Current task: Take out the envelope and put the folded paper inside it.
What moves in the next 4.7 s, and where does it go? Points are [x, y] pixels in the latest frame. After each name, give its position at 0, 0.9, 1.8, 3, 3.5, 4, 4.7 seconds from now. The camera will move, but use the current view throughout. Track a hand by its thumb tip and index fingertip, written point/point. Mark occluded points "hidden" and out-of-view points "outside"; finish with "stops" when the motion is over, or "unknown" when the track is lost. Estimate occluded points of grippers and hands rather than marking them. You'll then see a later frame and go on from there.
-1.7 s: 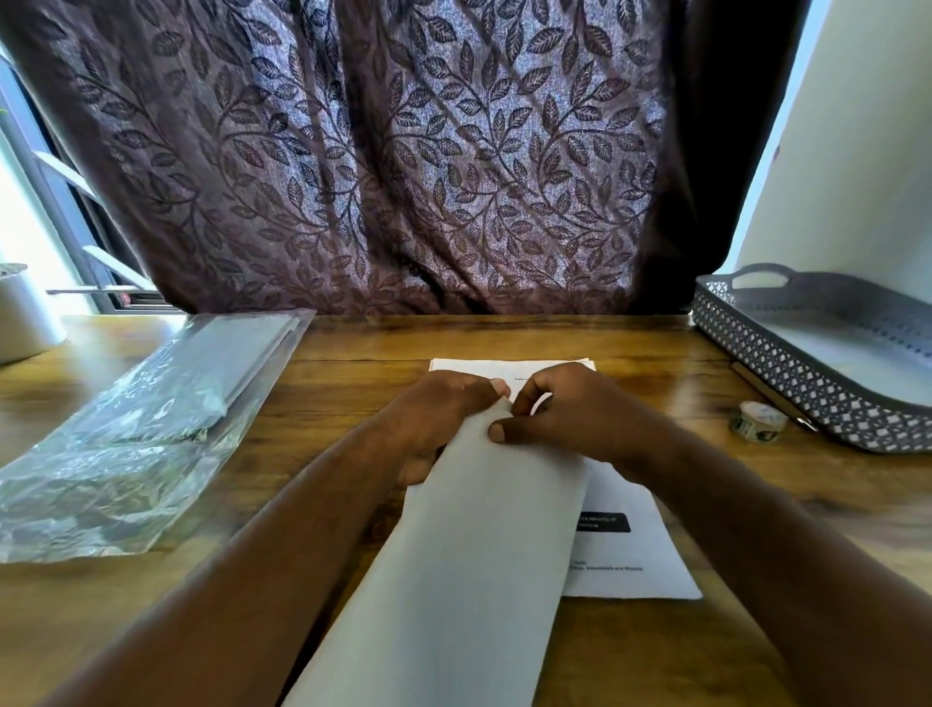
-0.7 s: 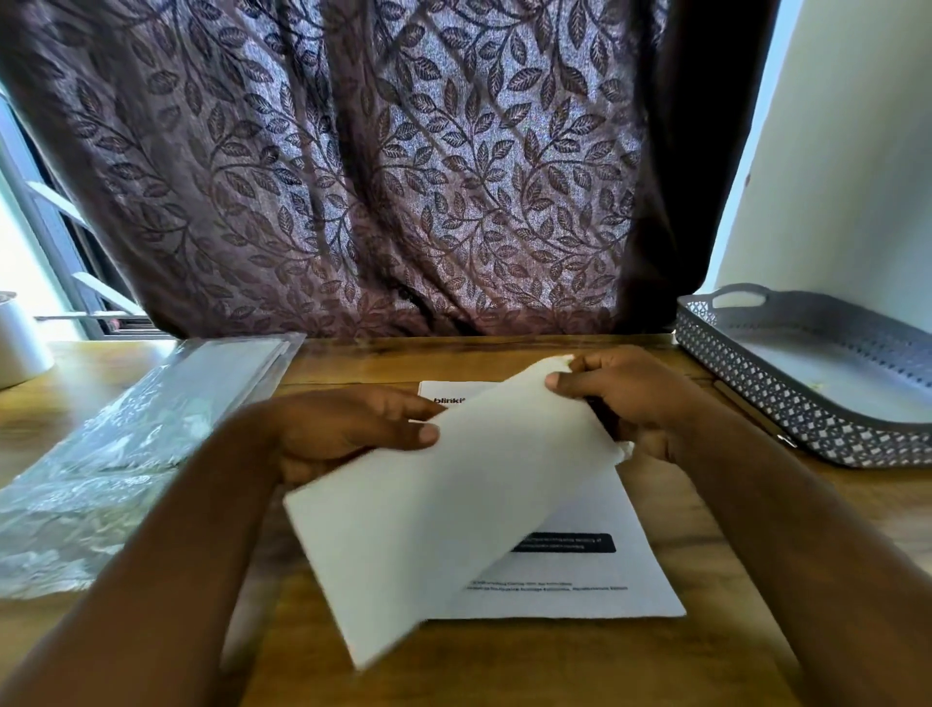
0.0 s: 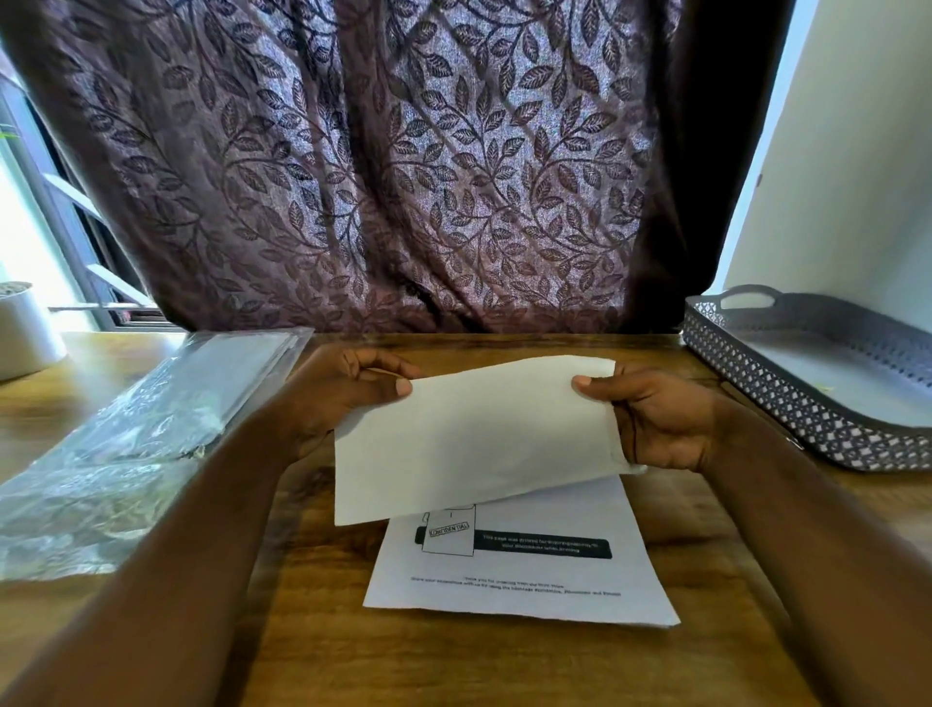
white envelope: [478, 434] [467, 407] [408, 390] [394, 385] [418, 389] [428, 392] [434, 400]
folded white paper: hidden hidden [525, 422] [580, 332] [565, 359] hidden hidden
left hand: [408, 392]/[413, 378] [508, 457]/[531, 330] [429, 439]/[428, 327] [424, 435]/[402, 320] [454, 455]/[443, 331] [465, 451]/[441, 329] [466, 448]/[460, 337]
right hand: [578, 389]/[547, 393] [564, 351]/[542, 348] [568, 403]/[577, 397] [646, 324]/[654, 317] [600, 347]/[596, 340] [562, 353]/[540, 352] [528, 400]/[507, 389]

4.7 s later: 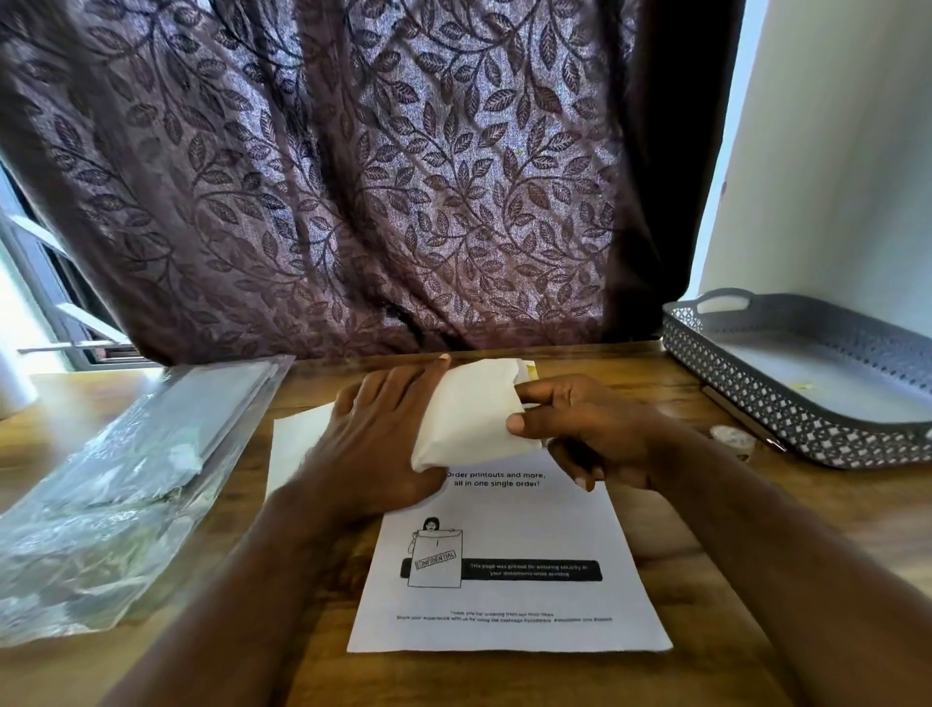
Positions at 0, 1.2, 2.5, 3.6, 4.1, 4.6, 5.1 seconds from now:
white envelope: [415, 426] [501, 509] [475, 573] [469, 573] [484, 513] [498, 457] [509, 510]
left hand: [451, 472]/[439, 359] [467, 400]/[475, 400] [481, 446]/[482, 419] [453, 422]/[472, 411] unknown
right hand: [509, 420]/[489, 410] [540, 381]/[540, 367] [487, 420]/[493, 435] [511, 443]/[498, 440] [562, 334]/[520, 354] [537, 380]/[526, 380] [526, 430]/[547, 420]

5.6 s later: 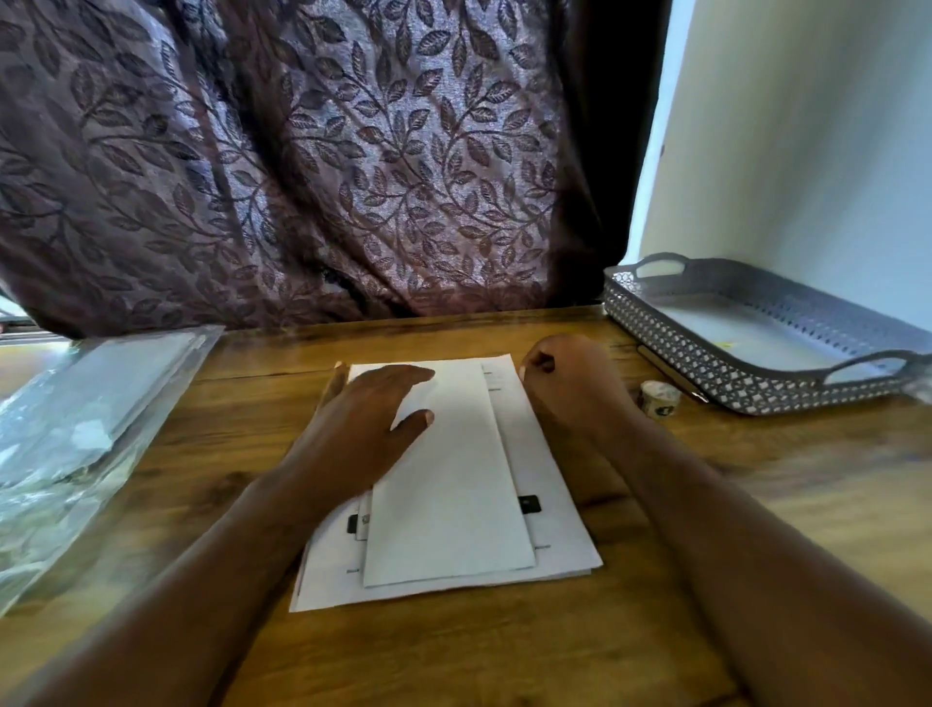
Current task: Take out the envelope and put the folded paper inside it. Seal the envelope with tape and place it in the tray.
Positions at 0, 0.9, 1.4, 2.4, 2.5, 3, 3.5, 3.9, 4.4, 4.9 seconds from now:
small patterned tape roll: [660, 398] [615, 386] [509, 406] [501, 403] [503, 403] [510, 399] [640, 385] stops
piece of patterned tape: hidden hidden hidden hidden hidden [480, 387] [455, 376] [475, 400] [479, 421] [500, 371]
left hand: [428, 406]/[430, 367] [459, 423]/[472, 389] [491, 409]/[490, 375] [488, 419]/[479, 395] [485, 416]/[479, 403] [463, 394]/[462, 393] [444, 383]/[444, 380] [455, 414]/[459, 406] [460, 435]/[468, 420] [419, 385]/[425, 360]
right hand: [530, 363]/[527, 372] [615, 399]/[617, 386] [523, 429]/[524, 393] [499, 429]/[503, 377] [499, 428]/[504, 378] [517, 423]/[512, 367] [639, 387]/[653, 353] [562, 369]/[563, 376] [480, 416]/[485, 422] [505, 370]/[505, 386]

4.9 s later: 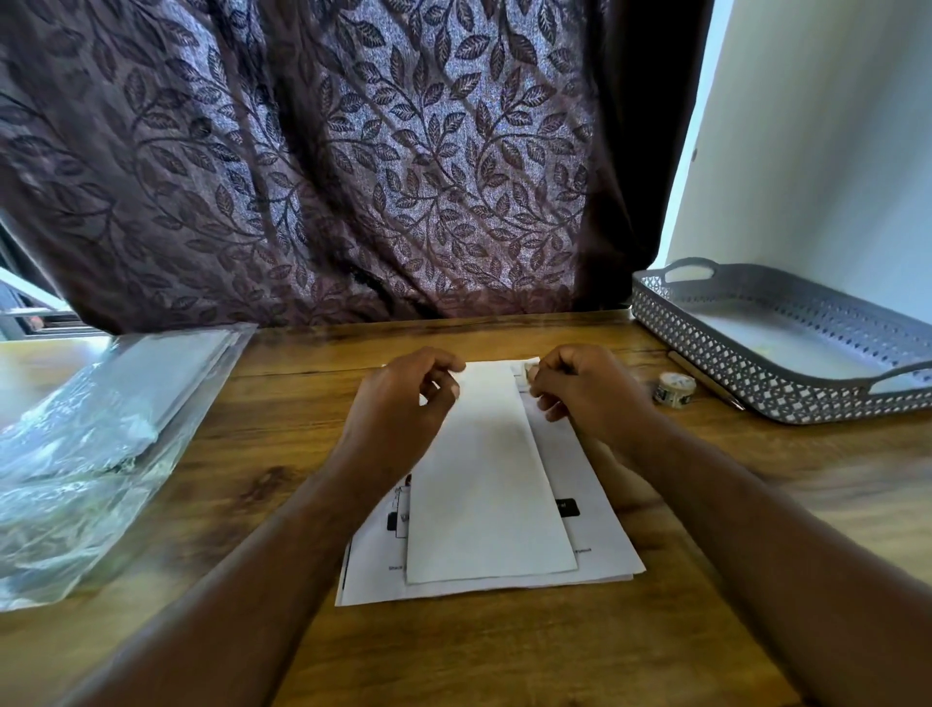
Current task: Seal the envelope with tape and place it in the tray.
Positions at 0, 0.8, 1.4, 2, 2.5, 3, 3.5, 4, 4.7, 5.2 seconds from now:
white envelope: [481, 466] [504, 527] [508, 541] [506, 534] [506, 534] [503, 526] [507, 529] [508, 527] [505, 526] [508, 535]
piece of patterned tape: [532, 373] [539, 362] [502, 400] [506, 408] stops
left hand: [453, 385]/[460, 361] [521, 453]/[486, 394] [517, 448]/[486, 406] [516, 445]/[486, 395] [511, 434]/[506, 398] [509, 435]/[503, 399] [510, 437]/[497, 410] [514, 431]/[497, 394] [512, 435]/[503, 403] [511, 437]/[496, 413]
right hand: [537, 372]/[537, 388] [543, 369]/[536, 375] [497, 401]/[525, 406] [500, 402]/[526, 401] [503, 404]/[511, 388] [506, 372]/[548, 399] [512, 402]/[537, 399] [505, 402]/[530, 396] [510, 388]/[532, 395] [508, 401]/[532, 390]

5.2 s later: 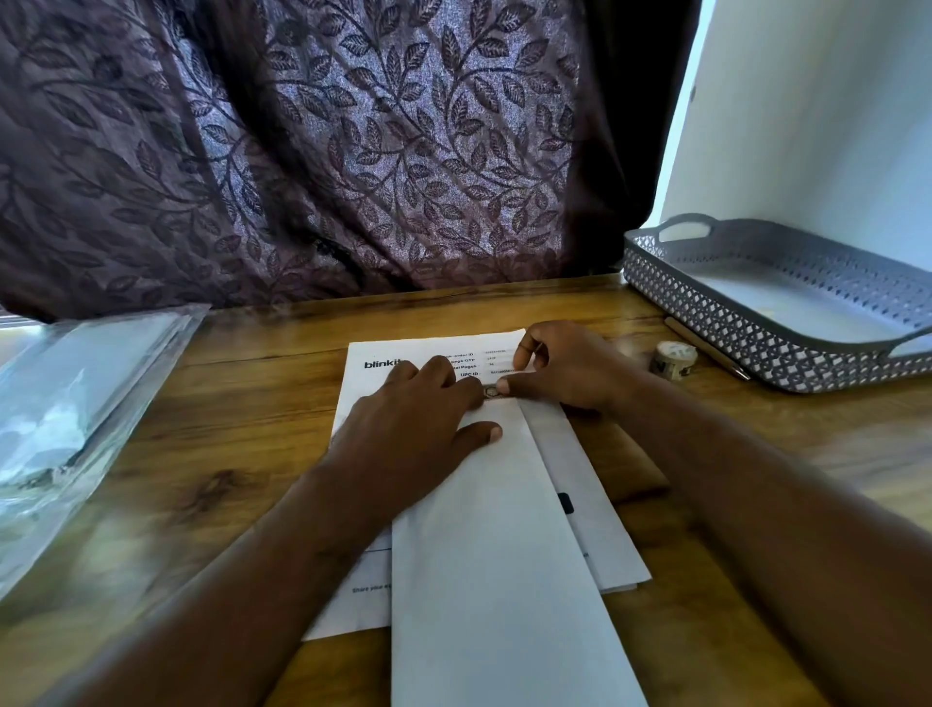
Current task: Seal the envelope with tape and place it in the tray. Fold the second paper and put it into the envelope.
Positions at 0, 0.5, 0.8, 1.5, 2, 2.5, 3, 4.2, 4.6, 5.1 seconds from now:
white envelope: [492, 539] [485, 532] [496, 531] [503, 527] [491, 459] [417, 352] [441, 329] [768, 285] [744, 300] [748, 300]
piece of patterned tape: [491, 391] [495, 388] [493, 388] [498, 384] [544, 311] [373, 235] [375, 246] [713, 231] [708, 263] [701, 264]
left hand: [494, 422]/[478, 394] [466, 391]/[449, 366] [460, 422]/[424, 390] [436, 381]/[435, 389] [469, 398]/[493, 394] [366, 322]/[379, 311] [392, 306]/[417, 314] outside outside [889, 505]/[889, 567]
right hand: [492, 380]/[518, 366] [523, 370]/[513, 373] [506, 372]/[511, 374] [480, 368]/[484, 376] [534, 302]/[535, 323] [474, 368]/[469, 369] [545, 341]/[532, 348] [868, 305]/[844, 309] [849, 300]/[833, 299] [718, 297]/[706, 301]

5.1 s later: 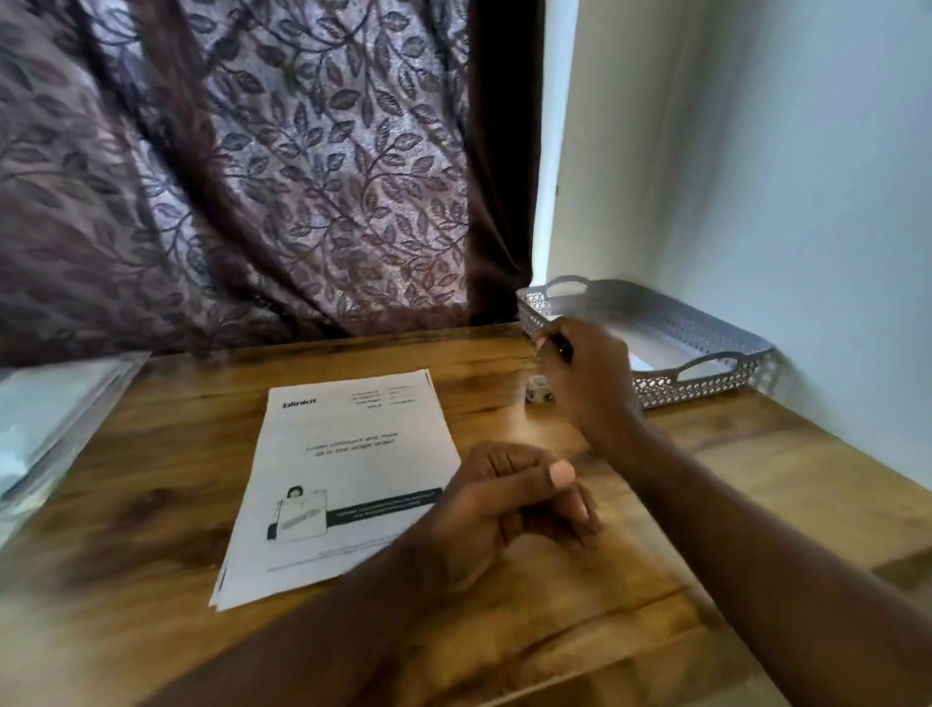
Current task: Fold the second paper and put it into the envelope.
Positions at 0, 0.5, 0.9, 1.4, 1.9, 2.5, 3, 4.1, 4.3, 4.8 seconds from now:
printed blinkit sheet: [352, 464] [352, 464] [366, 467] [369, 466] [373, 450] [353, 452] [363, 454] [360, 453] [355, 453] [347, 449]
left hand: [578, 458]/[593, 499] [334, 403]/[346, 417] [331, 441]/[306, 392] [332, 445]/[298, 370] [314, 411]/[278, 353] [262, 388]/[268, 378] [250, 384]/[268, 386] [289, 382]/[296, 383] [278, 383]/[284, 382] [265, 382]/[271, 378]
right hand: [546, 341]/[539, 344] [441, 396]/[441, 395] [434, 383]/[429, 383] [415, 387]/[429, 379] [440, 362]/[444, 363] [418, 373]/[410, 355] [416, 368]/[415, 370] [366, 367]/[374, 380] [401, 367]/[402, 374] [413, 356]/[412, 359]

